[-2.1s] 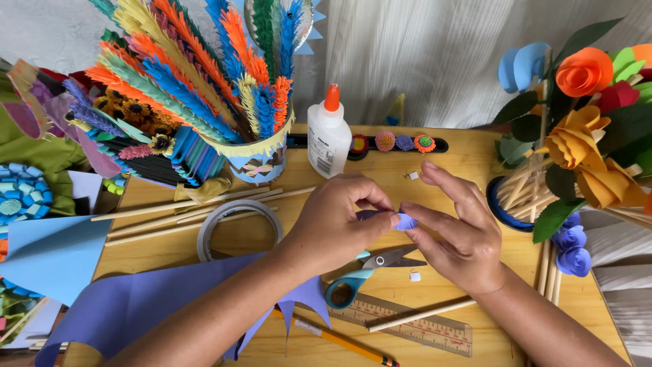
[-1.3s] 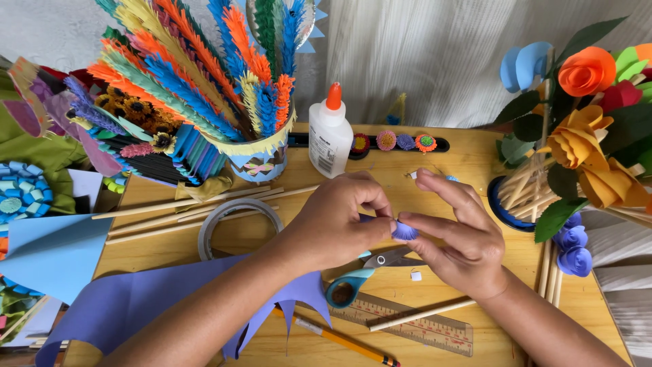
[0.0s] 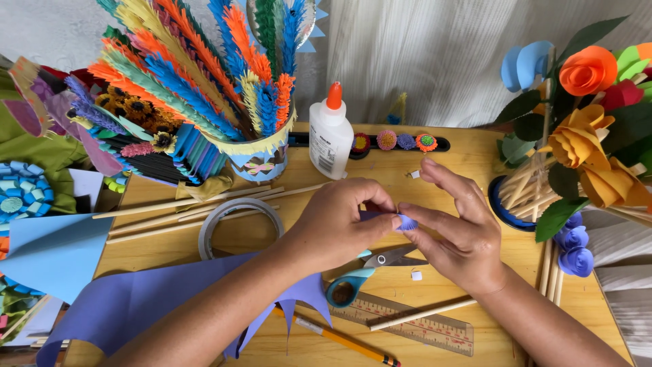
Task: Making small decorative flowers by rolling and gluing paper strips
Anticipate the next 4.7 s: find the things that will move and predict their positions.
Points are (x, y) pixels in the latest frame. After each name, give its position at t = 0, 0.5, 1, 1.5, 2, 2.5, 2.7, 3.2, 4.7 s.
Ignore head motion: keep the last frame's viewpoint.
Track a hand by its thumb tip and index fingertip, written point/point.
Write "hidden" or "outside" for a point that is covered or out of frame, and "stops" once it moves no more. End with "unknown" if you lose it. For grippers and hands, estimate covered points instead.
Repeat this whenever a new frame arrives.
left hand: (397, 222)/(395, 213) (386, 219)/(385, 216) (404, 228)/(405, 221) (412, 228)/(414, 218) (400, 224)/(398, 216) (391, 219)/(391, 216) (397, 230)/(395, 219) (391, 224)/(386, 222) (399, 221)/(387, 222)
right hand: (397, 221)/(403, 208) (396, 222)/(399, 211) (399, 245)/(408, 217) (397, 251)/(405, 211) (395, 222)/(398, 212) (398, 221)/(401, 210) (399, 219)/(404, 210) (398, 225)/(398, 217) (393, 231)/(395, 211)

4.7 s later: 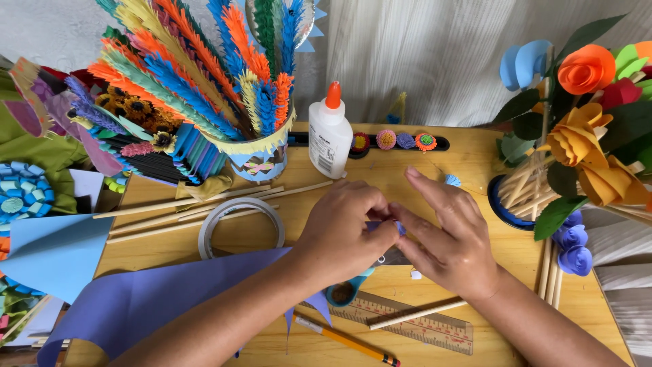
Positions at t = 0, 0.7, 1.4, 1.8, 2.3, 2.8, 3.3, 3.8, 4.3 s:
small purple fringed paper strip: (398, 227) (399, 224) (410, 234) (412, 229) (407, 228) (404, 223) (401, 230) (417, 237) (408, 231)
left hand: (398, 219)/(386, 221) (389, 227)/(387, 222) (402, 232)/(404, 225) (410, 227)/(410, 219) (405, 224)/(402, 215) (394, 225)/(393, 217) (388, 224)/(390, 219) (419, 236)/(422, 227) (400, 223)/(402, 216)
right hand: (391, 230)/(394, 210) (398, 219)/(397, 210) (395, 238)/(402, 217) (395, 238)/(403, 208) (397, 224)/(401, 213) (400, 221)/(404, 210) (398, 229)/(401, 217) (401, 250)/(407, 219) (400, 224)/(402, 215)

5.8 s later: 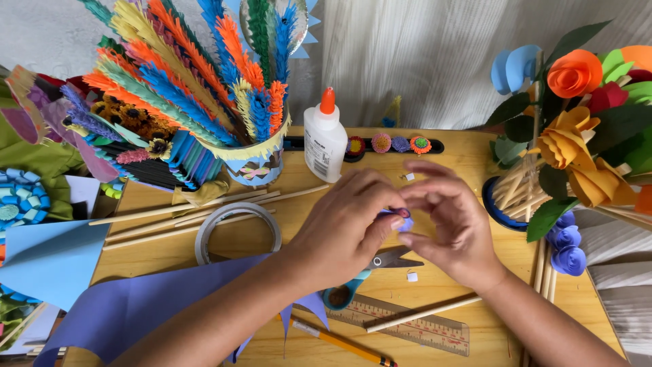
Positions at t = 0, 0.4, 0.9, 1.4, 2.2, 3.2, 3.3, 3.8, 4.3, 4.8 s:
small purple fringed paper strip: (401, 219) hidden hidden hidden (408, 206) (397, 193) (397, 191) (401, 188) (409, 186) (409, 183)
white glue bottle with orange cap: (325, 140) (325, 140) (325, 140) (325, 140) (325, 140) (325, 140) (325, 140) (364, 131) (375, 124) (365, 107)
left hand: (402, 218)/(403, 210) (400, 229)/(399, 218) (401, 237)/(393, 230) (390, 232)/(388, 227) (394, 225)/(399, 209) (351, 186)/(374, 146) (309, 166)/(338, 147) (389, 130)/(393, 120) (395, 140)/(374, 105) (383, 132)/(359, 93)
right hand: (397, 237)/(414, 186) (417, 206)/(393, 204) (413, 218)/(395, 212) (408, 222)/(392, 202) (411, 218)/(403, 186) (407, 206)/(404, 181) (405, 200)/(401, 179) (408, 197)/(403, 181) (417, 194)/(411, 176) (415, 194)/(412, 175)

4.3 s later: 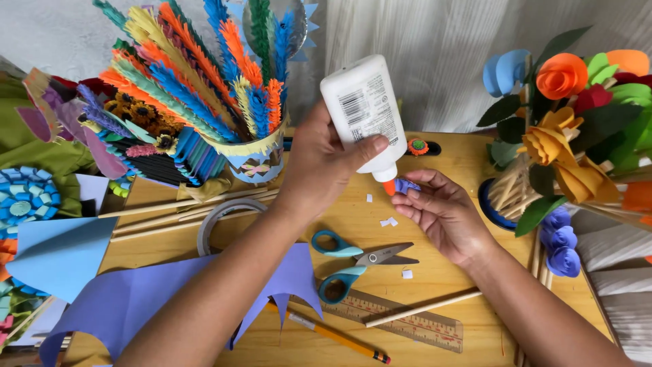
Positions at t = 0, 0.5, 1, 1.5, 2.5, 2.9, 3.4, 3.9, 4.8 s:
white glue bottle with orange cap: (366, 118) (357, 102) (357, 104) (363, 101) (359, 159) (319, 128) (328, 136) stops
left hand: (388, 138)/(369, 106) (376, 129)/(355, 94) (380, 132)/(356, 91) (387, 132)/(363, 97) (391, 156)/(390, 164) (324, 152)/(314, 158) (323, 142)/(337, 143) (366, 161)/(379, 150) (358, 212)/(391, 202)
right hand: (412, 193)/(407, 176) (410, 192)/(408, 175) (409, 193)/(407, 175) (412, 191)/(409, 173) (424, 184)/(426, 168) (416, 183)/(418, 170) (411, 187)/(410, 174) (409, 194)/(407, 177) (412, 196)/(406, 179)

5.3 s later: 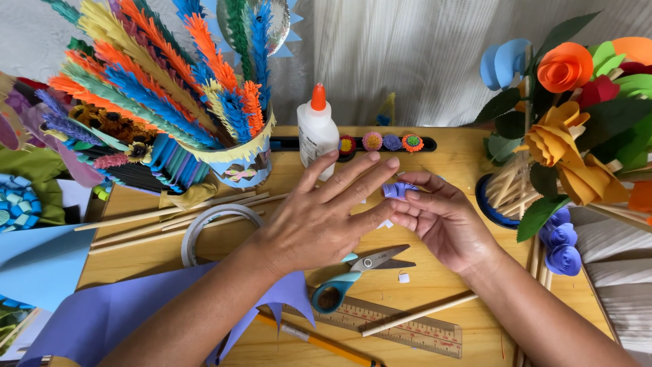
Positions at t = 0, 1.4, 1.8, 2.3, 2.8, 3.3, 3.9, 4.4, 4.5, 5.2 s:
left hand: (369, 214)/(390, 203) (379, 233)/(379, 219) (383, 238)/(385, 213) (382, 236)/(387, 211) (381, 235)/(389, 209) (379, 231)/(393, 200) (373, 218)/(384, 196) stops
right hand: (409, 198)/(401, 176) (417, 190)/(414, 173) (417, 187)/(414, 172) (404, 197)/(406, 176) (413, 189)/(405, 174) (412, 193)/(404, 176) (409, 195)/(396, 182) stops

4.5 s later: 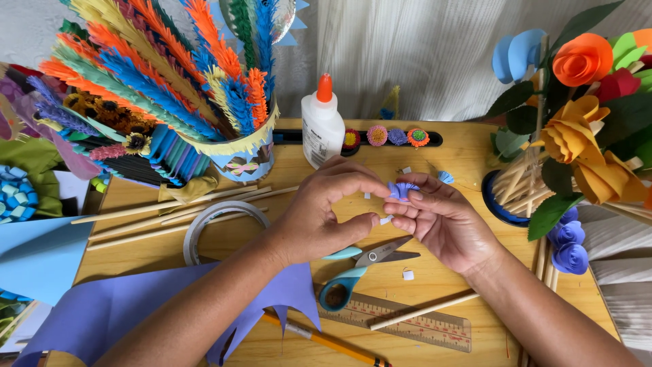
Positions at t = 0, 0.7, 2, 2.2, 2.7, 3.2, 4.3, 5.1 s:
small purple fringed paper strip: (401, 190) (401, 188) (394, 196) stops
left hand: (377, 217)/(389, 195) (376, 217)/(387, 194) (377, 206)/(371, 150) (379, 208)/(374, 147) (380, 208)/(373, 146) (375, 207)/(370, 143) (378, 207)/(379, 147) (375, 206)/(372, 150)
right hand: (414, 193)/(400, 180) (415, 192)/(403, 176) (406, 199)/(393, 183) (408, 199)/(393, 184) (407, 198)/(393, 183) (407, 200)/(394, 184) (394, 210)/(388, 189) (396, 204)/(389, 185)

